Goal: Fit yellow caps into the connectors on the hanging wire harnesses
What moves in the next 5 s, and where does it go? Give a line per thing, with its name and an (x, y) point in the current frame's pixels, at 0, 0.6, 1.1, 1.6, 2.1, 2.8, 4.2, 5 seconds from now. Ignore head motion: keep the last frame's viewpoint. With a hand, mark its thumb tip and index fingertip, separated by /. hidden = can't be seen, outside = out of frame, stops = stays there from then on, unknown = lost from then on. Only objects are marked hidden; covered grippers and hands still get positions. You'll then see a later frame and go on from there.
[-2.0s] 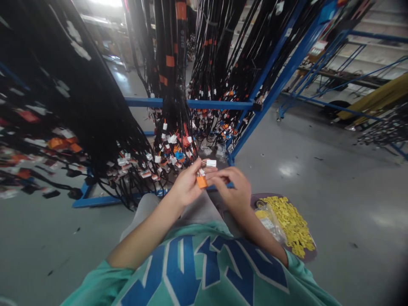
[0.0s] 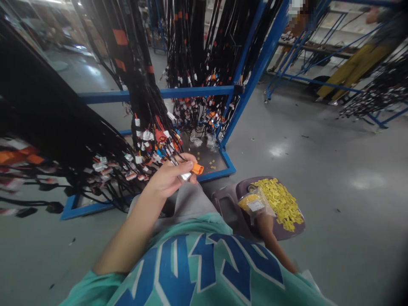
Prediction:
black wire harness with connectors: (156, 123) (152, 123) (151, 124) (147, 123) (146, 123) (146, 121) (147, 120) (194, 84)
small yellow cap: hidden hidden hidden (237, 171) (207, 174) (194, 169) hidden hidden
left hand: (195, 164)/(196, 163) (191, 166)/(191, 165) (190, 165)/(192, 165) (188, 166)/(190, 163) (187, 167)/(190, 163) (190, 166)/(193, 160) (191, 173)/(191, 169) (192, 201)/(193, 174)

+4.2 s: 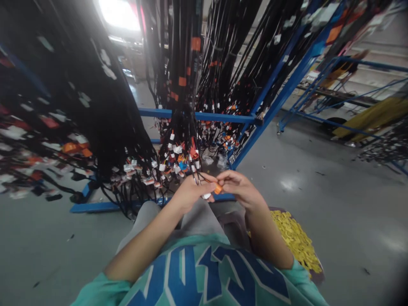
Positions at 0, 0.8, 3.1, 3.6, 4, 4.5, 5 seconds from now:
black wire harness with connectors: (190, 136) (235, 116) hidden hidden hidden hidden hidden
left hand: (220, 185)/(217, 182) (217, 209)/(216, 187) (177, 205)/(186, 196) (179, 218)/(189, 208) (182, 238)/(191, 229) (183, 236)/(188, 227) (175, 237)/(179, 227)
right hand: (220, 187)/(218, 179) (223, 138)/(223, 127) unknown

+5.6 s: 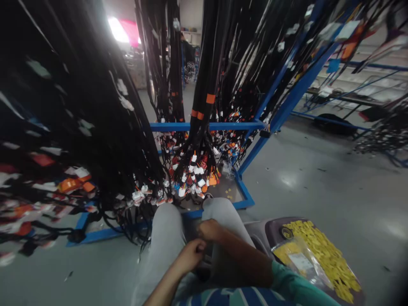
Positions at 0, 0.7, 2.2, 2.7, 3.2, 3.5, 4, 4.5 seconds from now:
black wire harness with connectors: (203, 136) (203, 136) (204, 151) (202, 153) (192, 159) stops
left hand: (199, 259)/(206, 252) (205, 227)/(208, 224) (204, 178)/(213, 177) (193, 172)/(214, 169) (183, 176)/(199, 185) (188, 198)/(198, 189) (194, 203)/(193, 201) (190, 190)/(193, 199)

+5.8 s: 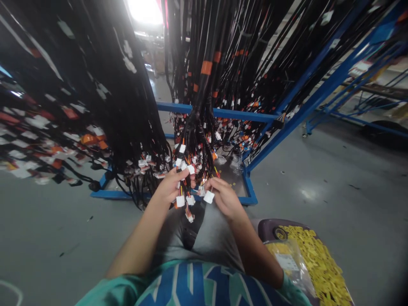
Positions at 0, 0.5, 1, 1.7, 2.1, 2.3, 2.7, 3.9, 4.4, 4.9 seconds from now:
black wire harness with connectors: (193, 132) (194, 131) (195, 133) (198, 132) (199, 131) (202, 130) (203, 129) (207, 132) (208, 128) (206, 132)
left hand: (192, 170)/(191, 171) (194, 170)/(192, 171) (198, 172)/(192, 179) (197, 178)/(197, 179) (198, 172)/(201, 176) (205, 176)/(206, 171) (210, 174)/(209, 175) (209, 174)/(210, 169) (209, 174)/(210, 170) (211, 180)/(215, 176)
right hand: (208, 180)/(207, 187) (212, 167)/(212, 173) (217, 176)/(214, 174) (207, 175)/(203, 172) (209, 175)/(203, 174) (210, 174)/(201, 167) (216, 173)/(208, 180) (291, 267)/(292, 266) (303, 280)/(297, 283) (310, 250)/(311, 261)

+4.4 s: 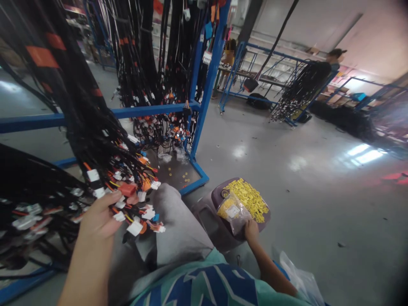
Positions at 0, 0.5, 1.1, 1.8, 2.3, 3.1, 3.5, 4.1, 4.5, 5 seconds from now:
black wire harness with connectors: (96, 144) (90, 151) (89, 155) (96, 156) (93, 154) (91, 156) (91, 156) (89, 155) (87, 157) (79, 159)
small yellow cap: hidden hidden (155, 199) (147, 199) (145, 202) (137, 201) (138, 200) (140, 198) hidden hidden
left hand: (125, 194)/(126, 189) (125, 201)/(130, 194) (123, 205)/(130, 194) (128, 202)/(132, 194) (128, 201)/(133, 191) (134, 197)/(134, 199) (135, 196)/(134, 199) (132, 200)/(135, 199) (132, 202)/(134, 200) (130, 204)/(132, 205)
right hand: (246, 219)/(244, 224) (238, 200)/(241, 206) (153, 202)/(158, 196) (143, 202)/(150, 196) (147, 202)/(145, 202) (140, 200)/(138, 204) (138, 201)/(139, 203) (139, 200)/(143, 191) (131, 204)/(121, 200) (130, 208)/(121, 201)

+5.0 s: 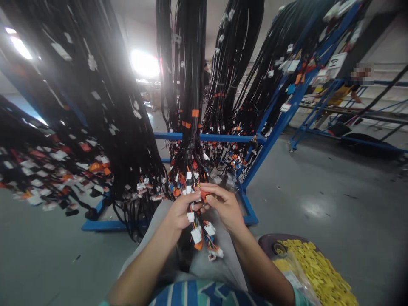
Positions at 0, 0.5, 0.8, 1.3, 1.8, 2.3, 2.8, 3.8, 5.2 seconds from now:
left hand: (205, 193)/(203, 196) (209, 195)/(206, 196) (205, 193)/(204, 193) (202, 189)/(203, 191) (193, 183)/(207, 188) (186, 175)/(196, 181) (195, 190)/(212, 193) (200, 202)/(198, 199) (202, 214)/(206, 203)
right hand: (206, 196)/(200, 189) (209, 196)/(204, 192) (207, 195)/(203, 189) (203, 197)/(200, 184) (213, 191)/(213, 181) (213, 207)/(198, 215) (214, 202)/(205, 205) (214, 220)/(211, 211) (210, 201)/(211, 208)

